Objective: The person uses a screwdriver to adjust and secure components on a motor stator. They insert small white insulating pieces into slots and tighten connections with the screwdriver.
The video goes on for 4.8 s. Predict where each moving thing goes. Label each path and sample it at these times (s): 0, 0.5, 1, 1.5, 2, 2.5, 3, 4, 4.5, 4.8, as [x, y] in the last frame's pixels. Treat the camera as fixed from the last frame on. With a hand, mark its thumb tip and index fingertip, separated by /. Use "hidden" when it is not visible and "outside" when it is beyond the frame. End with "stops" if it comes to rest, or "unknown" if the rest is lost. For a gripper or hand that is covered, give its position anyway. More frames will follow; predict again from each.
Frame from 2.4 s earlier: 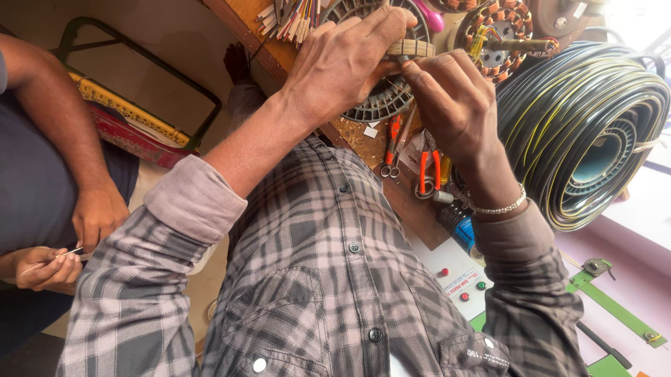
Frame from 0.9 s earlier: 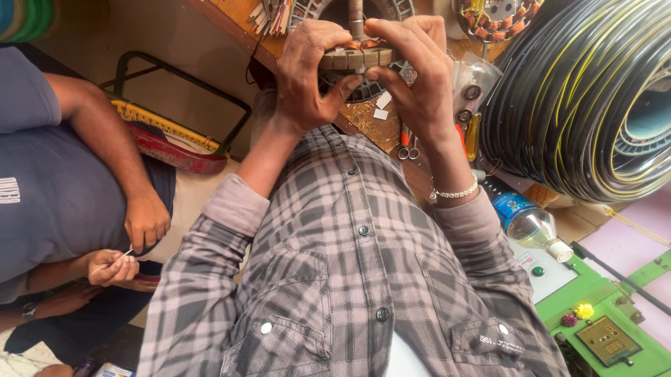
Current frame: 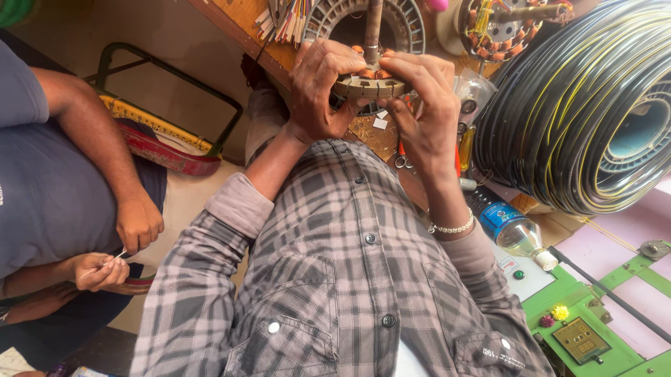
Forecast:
green-handled screwdriver: hidden hidden hidden hidden [417, 12] [413, 8] [507, 92] [434, 126] stops
left hand: [376, 98]/[360, 66] [375, 91]/[362, 62] [378, 93]/[363, 66] [375, 95]/[367, 65] [383, 115]/[371, 79] [383, 110]/[366, 76] stops
right hand: [389, 103]/[386, 61] [387, 99]/[385, 58] [382, 88]/[386, 58] [426, 82]/[421, 75] [409, 23]/outside [404, 9]/outside [541, 88]/[586, 63] [418, 130]/[451, 128] [416, 125]/[442, 125] [420, 125]/[447, 126]

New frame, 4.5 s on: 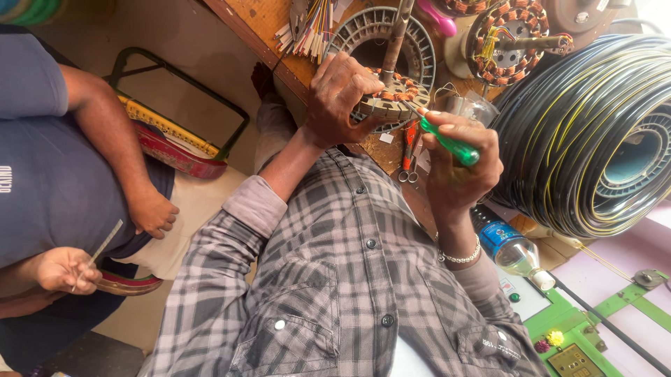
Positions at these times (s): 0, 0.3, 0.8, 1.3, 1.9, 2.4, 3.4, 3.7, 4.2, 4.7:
copper-wound motor stator with shaft: [385, 98] [385, 98] [384, 99] [383, 104] [381, 103] [380, 106] [392, 97] [393, 93] [406, 85] [400, 85]
green-handled screwdriver: [438, 134] [439, 135] [439, 119] [430, 135] [436, 113] [415, 128] [549, 152] [551, 151] [565, 163] [549, 155]
left hand: [394, 118]/[375, 86] [395, 118]/[375, 87] [392, 120]/[374, 90] [396, 121]/[376, 92] [397, 120]/[376, 90] [397, 120]/[374, 94] [402, 114]/[380, 88] [401, 111]/[384, 81] [409, 94]/[413, 75] [404, 101]/[399, 67]
right hand: [423, 129]/[448, 130] [427, 130]/[452, 131] [430, 115]/[452, 109] [424, 131]/[451, 124] [428, 109]/[459, 93] [399, 122]/[418, 115] [554, 149]/[567, 142] [552, 149]/[556, 144] [570, 160]/[567, 158] [556, 159]/[552, 139]

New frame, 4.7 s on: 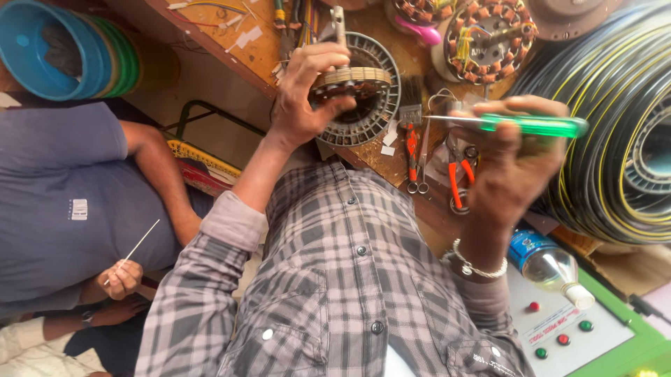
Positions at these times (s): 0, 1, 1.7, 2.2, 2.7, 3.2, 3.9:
green-handled screwdriver: [501, 123] [403, 67] [390, 74] [398, 61] [392, 77] [453, 60] [496, 82]
left hand: [355, 95]/[343, 63] [352, 91]/[337, 66] [347, 88]/[337, 68] [346, 87]/[338, 66] [348, 95]/[343, 68] [348, 89]/[336, 70] [344, 87]/[332, 72]
right hand: [504, 125]/[510, 105] [387, 76]/[405, 60] [368, 77]/[376, 58] [374, 69]/[379, 52] [373, 81]/[378, 68] [440, 56]/[440, 43] [525, 77]/[496, 73]

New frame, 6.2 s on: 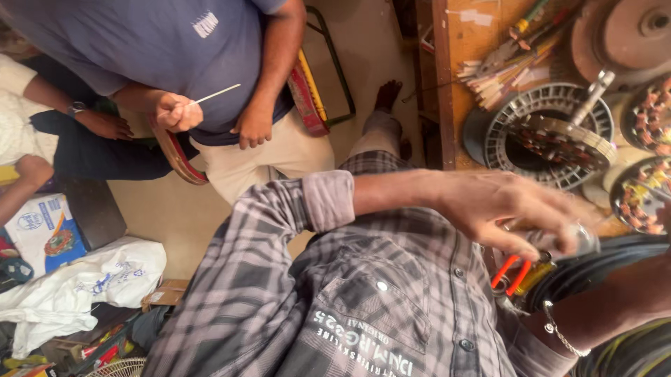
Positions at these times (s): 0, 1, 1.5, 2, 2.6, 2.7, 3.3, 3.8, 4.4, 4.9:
copper-wound motor stator with shaft: [561, 141] [562, 141] [556, 140] [546, 139] [545, 137] [545, 138] [543, 138] [543, 138] [533, 137] [530, 142]
green-handled screwdriver: hidden [654, 190] [639, 181] [633, 192] [652, 192] [645, 187] [624, 183] hidden hidden hidden
left hand: [535, 259]/[567, 256] [575, 150]/[588, 146] [579, 163]/[606, 148] [565, 154]/[611, 144] [551, 152]/[591, 132] [554, 153]/[594, 133] [554, 157]/[601, 134] [557, 145]/[579, 129] [550, 147]/[566, 128] [563, 148]/[579, 121]
right hand: outside [652, 183]/[667, 174] [633, 170]/[648, 164] [618, 178]/[639, 174] [653, 182]/[669, 176] [642, 177]/[663, 170] [619, 166]/[638, 164] [584, 175]/[602, 168] [569, 153]/[579, 127] [571, 151]/[589, 116]

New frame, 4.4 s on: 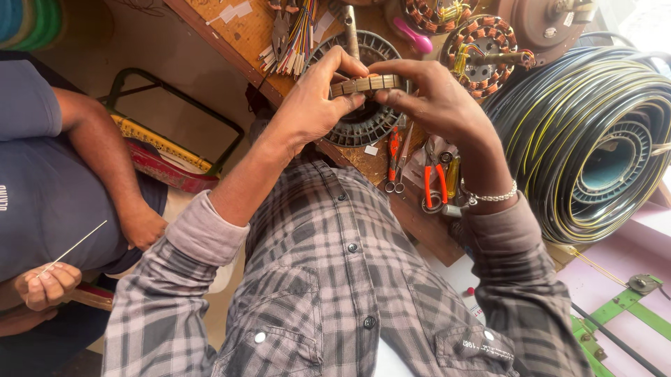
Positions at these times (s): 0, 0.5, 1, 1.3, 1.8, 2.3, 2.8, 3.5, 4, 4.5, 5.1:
copper-wound motor stator with shaft: [362, 85] [361, 83] [376, 73] [384, 83] [377, 89] [362, 90] [354, 93] [355, 88] [353, 87] [356, 87] [360, 84]
green-handled screwdriver: hidden hidden hidden hidden hidden [446, 100] [406, 98] [455, 71] [407, 85] [417, 104] [479, 55]
left hand: [362, 100]/[360, 77] [370, 95]/[360, 69] [368, 92]/[366, 61] [368, 102]/[389, 71] [378, 99]/[372, 76] [368, 97]/[357, 76] [366, 98]/[354, 75] [366, 93]/[352, 71] [366, 93]/[351, 69] [366, 95]/[351, 69] [367, 98]/[371, 67]
right hand: [376, 98]/[370, 68] [378, 94]/[368, 56] [419, 111]/[416, 101] [392, 99]/[396, 85] [395, 87]/[401, 61] [438, 97]/[530, 65] [408, 97]/[445, 59] [451, 75]/[542, 32] [410, 88]/[453, 54] [403, 106]/[459, 67] [501, 38]/outside

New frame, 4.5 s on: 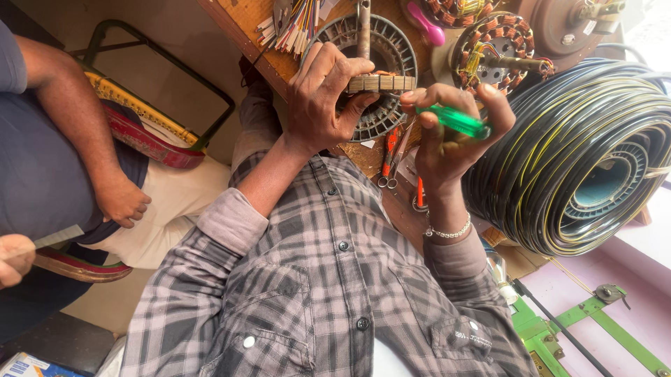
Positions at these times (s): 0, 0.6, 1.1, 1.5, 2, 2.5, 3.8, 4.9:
copper-wound motor stator with shaft: [370, 84] [375, 81] [380, 74] [373, 78] [378, 77] [377, 86] [369, 92] [376, 87]
green-handled screwdriver: [436, 113] [507, 68] outside [396, 6] outside [491, 105] [457, 123] hidden
left hand: [380, 93]/[367, 63] [379, 95]/[389, 64] [380, 88]/[383, 63] [378, 93]/[373, 65] [385, 89]/[392, 34] [382, 97]/[388, 44] [378, 104]/[382, 52] [384, 102]/[389, 74]
right hand: [422, 112]/[488, 79] [537, 55]/[547, 8] outside outside outside [507, 117]/[511, 84] [450, 105]/[459, 94] [391, 105]/[384, 63]

